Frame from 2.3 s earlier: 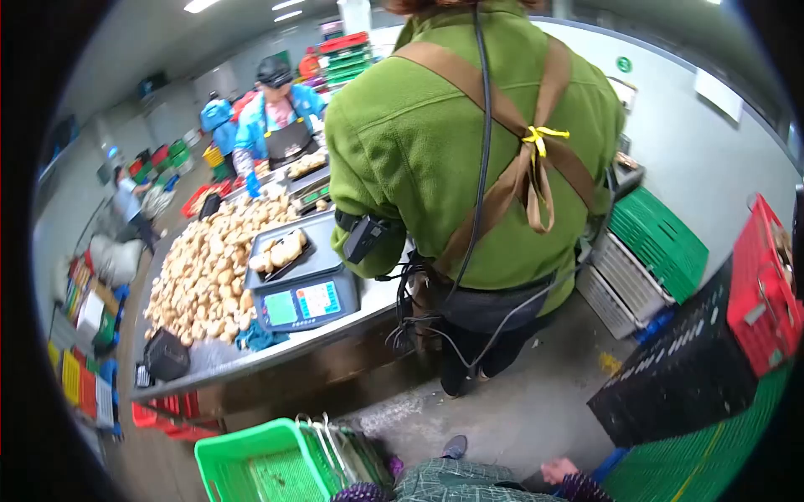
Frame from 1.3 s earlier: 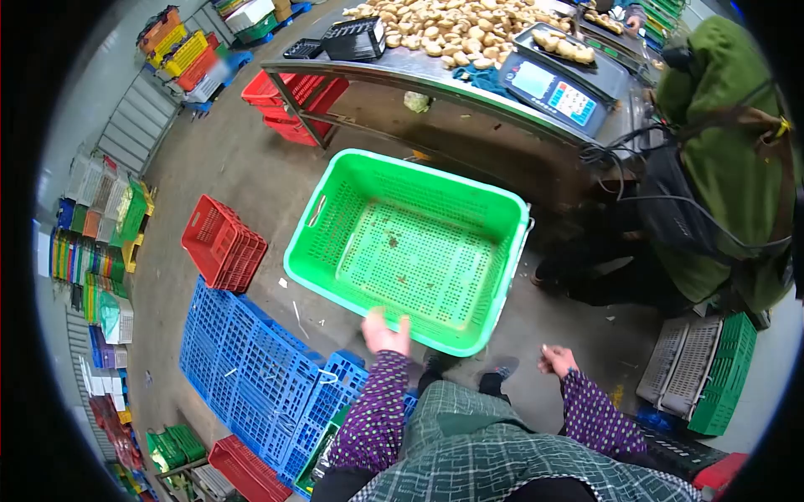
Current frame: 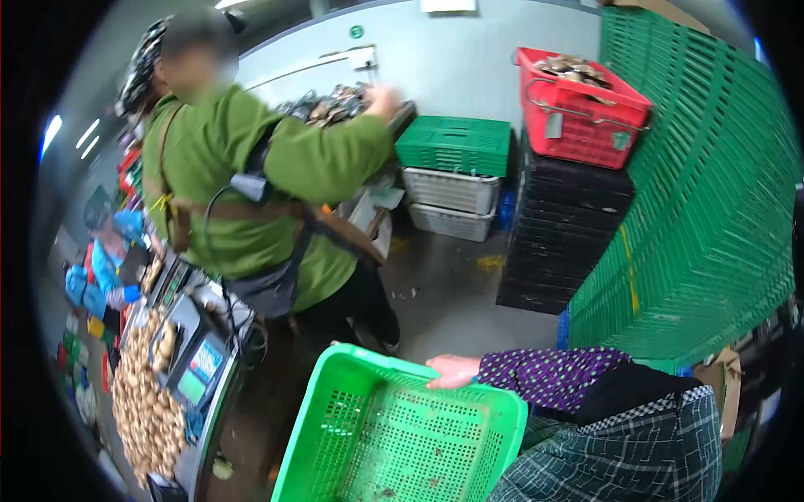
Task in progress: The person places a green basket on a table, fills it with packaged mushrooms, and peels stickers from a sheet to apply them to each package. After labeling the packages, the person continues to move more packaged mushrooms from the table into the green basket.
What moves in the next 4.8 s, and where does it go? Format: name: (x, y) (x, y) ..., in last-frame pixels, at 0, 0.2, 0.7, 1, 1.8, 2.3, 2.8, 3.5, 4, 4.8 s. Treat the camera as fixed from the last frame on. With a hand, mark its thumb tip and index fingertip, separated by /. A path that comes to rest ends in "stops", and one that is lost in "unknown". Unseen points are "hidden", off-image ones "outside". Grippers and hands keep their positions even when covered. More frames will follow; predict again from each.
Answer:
green plastic basket: hidden hidden hidden (420, 312) (413, 159) (414, 117) (427, 110) (425, 93) stops
wrapped mushroom tray: hidden hidden hidden hidden hidden hidden (344, 102) (352, 95) (332, 113) (417, 96)

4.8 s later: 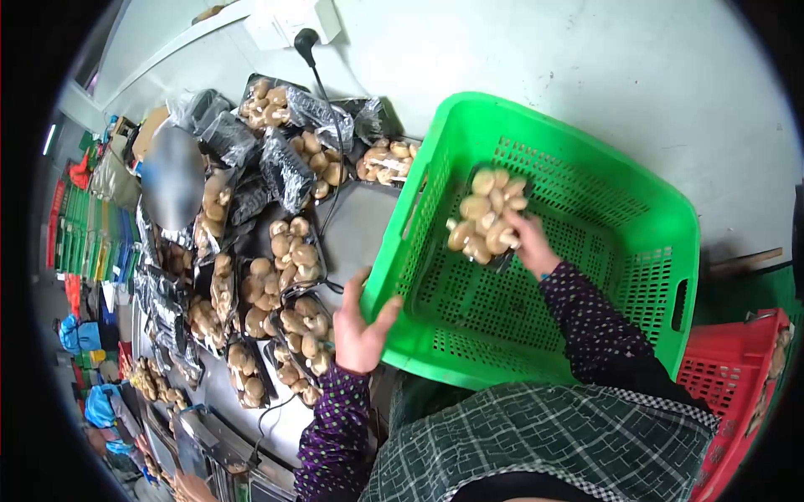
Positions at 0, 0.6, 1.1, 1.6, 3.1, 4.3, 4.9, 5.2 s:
green plastic basket: (534, 251) (539, 267) stops
wrapped mushroom tray: (490, 216) (475, 222) stops
wrapped mushroom tray: (387, 162) (387, 162) (393, 139) (579, 129) (533, 233) (518, 239) stops
wrapped mushroom tray: (318, 115) (318, 115) (318, 115) (318, 115) (325, 119) (558, 252) (562, 247) (562, 247)
wrapped mushroom tray: (286, 172) (286, 172) (286, 172) (286, 172) (286, 172) (286, 172) (293, 162) (267, 176)
left hand: (397, 302)/(370, 272) (351, 247)/(332, 231) (386, 160)/(376, 140) (563, 211)/(572, 177) (347, 119)/(331, 132) (330, 246)/(301, 215) (326, 180)/(275, 180) (254, 173)/(256, 170)
right hand: (507, 206)/(501, 205) (486, 213)/(503, 208) (501, 226)/(505, 211) (579, 153)/(562, 137) (499, 253)/(506, 238) (569, 240)/(576, 250) (511, 220)/(523, 201) (497, 232)/(497, 207)

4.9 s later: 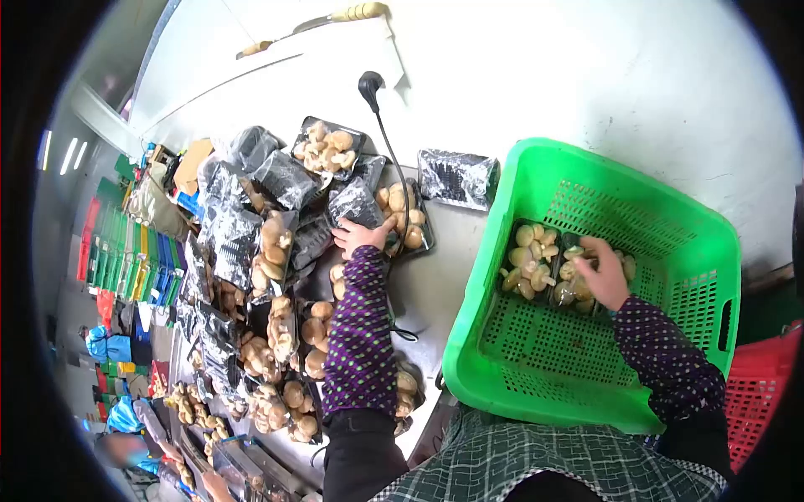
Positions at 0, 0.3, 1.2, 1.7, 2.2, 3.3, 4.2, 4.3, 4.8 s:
wrapped mushroom tray: (356, 205) (337, 219) (646, 296) stops
wrapped mushroom tray: (343, 279) (343, 279) (362, 291) (381, 289) (367, 273) (540, 314) (501, 329) (505, 346) (522, 354)
left hand: (391, 224)/(338, 222) (323, 216)/(322, 212) (377, 321)/(343, 303) (388, 347)/(378, 317) (389, 297)/(345, 286) (490, 318)/(464, 290) (450, 323)/(441, 311) (425, 342)/(411, 330) (442, 454)/(442, 459)
right hand: (577, 260)/(586, 241) (571, 274)/(570, 250) (653, 270)/(660, 286) (654, 271)/(665, 281) (642, 250)/(654, 243) (548, 296)/(539, 293) (522, 318)/(520, 294) (518, 319)/(510, 293) (468, 425)/(450, 391)

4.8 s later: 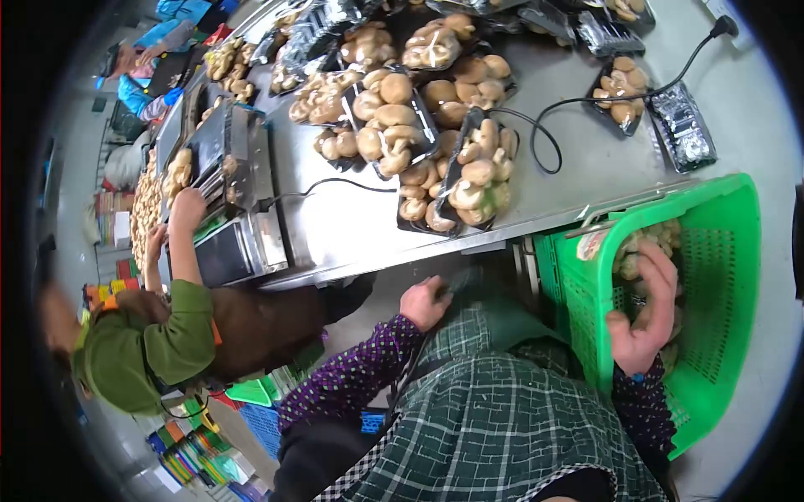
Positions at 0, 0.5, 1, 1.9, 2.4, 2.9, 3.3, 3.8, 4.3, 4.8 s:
wrapped mushroom tray: (631, 290) (669, 325) stops
sticker sheet: hidden hidden hidden hidden hidden hidden hidden (667, 442) (651, 380) (681, 433)
left hand: (450, 291)/(441, 295) (478, 302)/(469, 293) (712, 350)/(714, 343) (695, 320)/(693, 311) (693, 319)/(690, 307) (694, 312)/(691, 301) (761, 345)/(785, 279) (687, 369)/(703, 363) (713, 310)/(711, 276) (732, 378)/(738, 371)
right hand: (605, 303)/(639, 256) (645, 376)/(660, 349) unknown

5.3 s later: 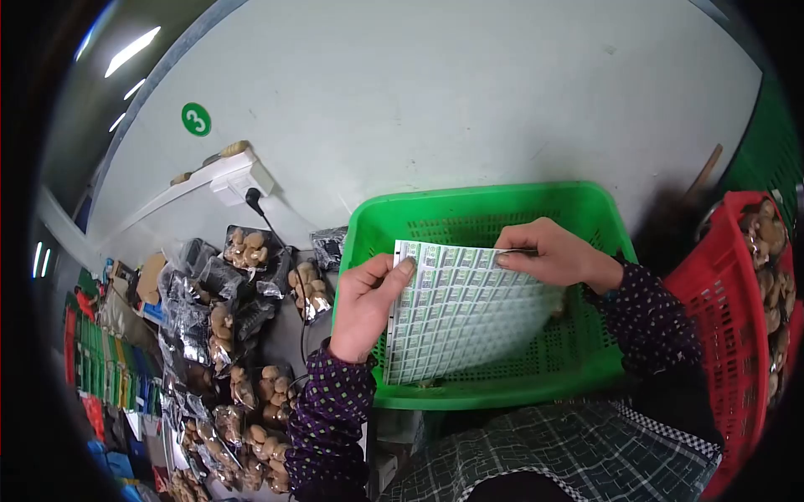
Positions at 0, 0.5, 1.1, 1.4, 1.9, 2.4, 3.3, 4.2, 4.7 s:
sticker sheet: (465, 311) (433, 307) (395, 235) (393, 307) (449, 249) (479, 278) (469, 311) (472, 307) (458, 314)
left hand: (410, 266)/(415, 275) (400, 259)/(413, 267) (322, 248)/(343, 231) (306, 280)/(327, 252) (420, 250)/(407, 189) (449, 267)/(448, 260) (455, 298)/(462, 306) (446, 294)/(450, 306) (455, 303)/(460, 314)
right hand: (501, 263)/(500, 262) (443, 267)/(433, 241) (479, 248)/(488, 220) (434, 278)/(417, 283) (450, 244)/(442, 215) (489, 249)/(480, 224) (474, 301)/(477, 291) (480, 284)/(476, 275) (478, 312)/(476, 302)

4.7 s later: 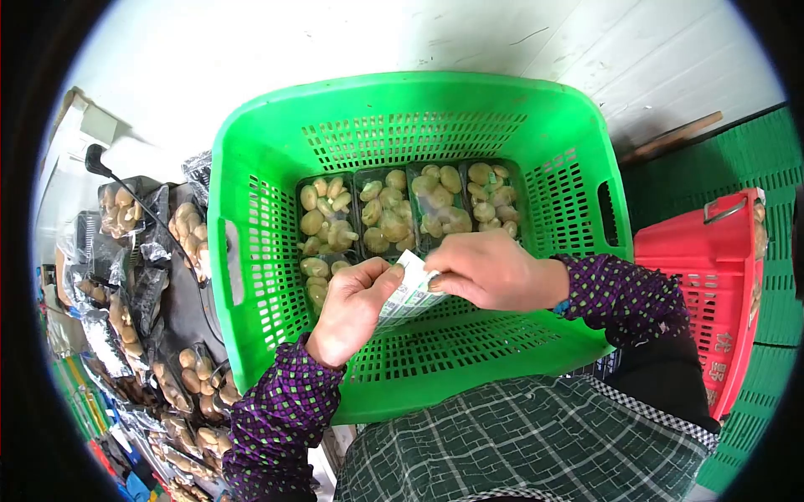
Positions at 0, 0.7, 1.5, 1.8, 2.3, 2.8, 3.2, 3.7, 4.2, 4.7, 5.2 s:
sticker sheet: (408, 291) (437, 283) (410, 289) (423, 291) (398, 284) (398, 283) (426, 306) (420, 424) (346, 483) stops
wrapped mushroom tray: (223, 449) (223, 449) (223, 449) (223, 449) (223, 449) (223, 449) (223, 449) (223, 449) (223, 449) (241, 414) (159, 409)
wrapped mushroom tray: hidden hidden hidden hidden hidden hidden (225, 449) (225, 449) (225, 449) (230, 441) (242, 428)
left hand: (399, 271)/(408, 285) (402, 274)/(402, 292) (384, 265)/(384, 281) (385, 268)/(383, 282) (367, 253)/(369, 270) (366, 252)/(367, 266) (377, 337)/(368, 352) outside (226, 452)/(216, 451) (229, 454)/(236, 448) (262, 457)/(265, 449)
right hand: (440, 289)/(436, 276) (437, 178)/(439, 174) (434, 256)/(432, 250) (388, 183)/(386, 177) (440, 279)/(421, 267) (439, 281)/(427, 272) (349, 185)/(350, 180) (343, 248)/(349, 233) (325, 233)/(328, 217) (254, 425)/(246, 432) (185, 412)/(143, 373)

